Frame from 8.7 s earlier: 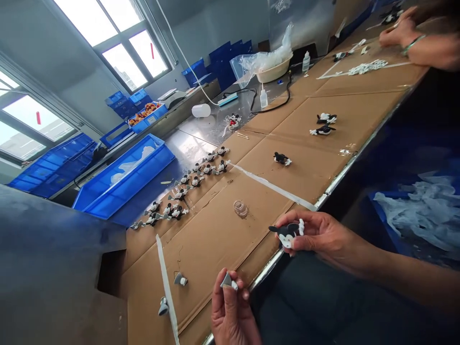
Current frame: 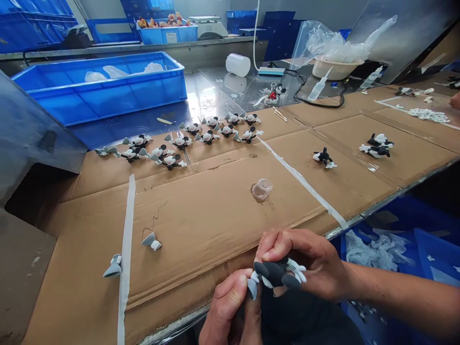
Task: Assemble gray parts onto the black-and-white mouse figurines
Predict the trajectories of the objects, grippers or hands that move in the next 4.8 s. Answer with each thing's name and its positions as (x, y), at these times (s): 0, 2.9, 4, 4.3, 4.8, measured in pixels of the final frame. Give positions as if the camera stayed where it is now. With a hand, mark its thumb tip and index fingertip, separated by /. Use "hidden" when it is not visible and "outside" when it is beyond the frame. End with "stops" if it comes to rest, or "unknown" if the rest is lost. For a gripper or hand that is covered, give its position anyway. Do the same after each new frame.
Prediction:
black-and-white mouse figurine: (279, 274) (276, 272) (276, 273) (275, 275) outside
gray cone-shaped part: (253, 286) (253, 286) (253, 287) (253, 289) outside
left hand: (260, 285)/(251, 278) (257, 291)/(249, 286) (260, 286)/(251, 284) (260, 288)/(252, 285) outside
right hand: (277, 285)/(270, 267) (274, 295)/(271, 265) (272, 296)/(266, 267) (274, 299)/(269, 268) outside

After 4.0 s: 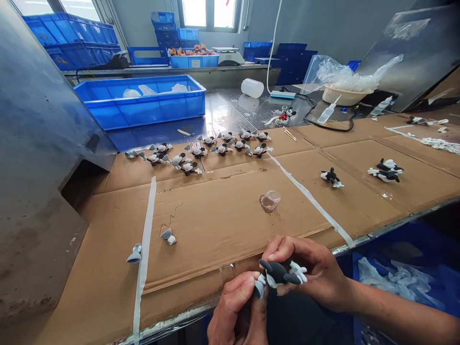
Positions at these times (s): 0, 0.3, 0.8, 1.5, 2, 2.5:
black-and-white mouse figurine: (282, 273) (281, 275) (321, 344) outside outside hidden
gray cone-shaped part: (259, 286) (260, 287) outside outside hidden hidden
left hand: (266, 286)/(258, 281) (266, 288)/(259, 283) outside/(275, 344) unknown
right hand: (278, 293)/(273, 267) (280, 296)/(275, 268) outside/(319, 334) outside unknown

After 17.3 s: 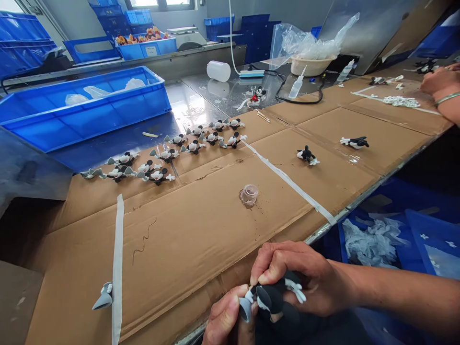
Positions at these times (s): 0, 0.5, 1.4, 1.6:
black-and-white mouse figurine: (277, 293) (277, 294) (279, 305) (298, 337)
right hand: (271, 309)/(270, 292) (271, 311)/(269, 292) (276, 309)/(270, 303) (305, 343)/outside

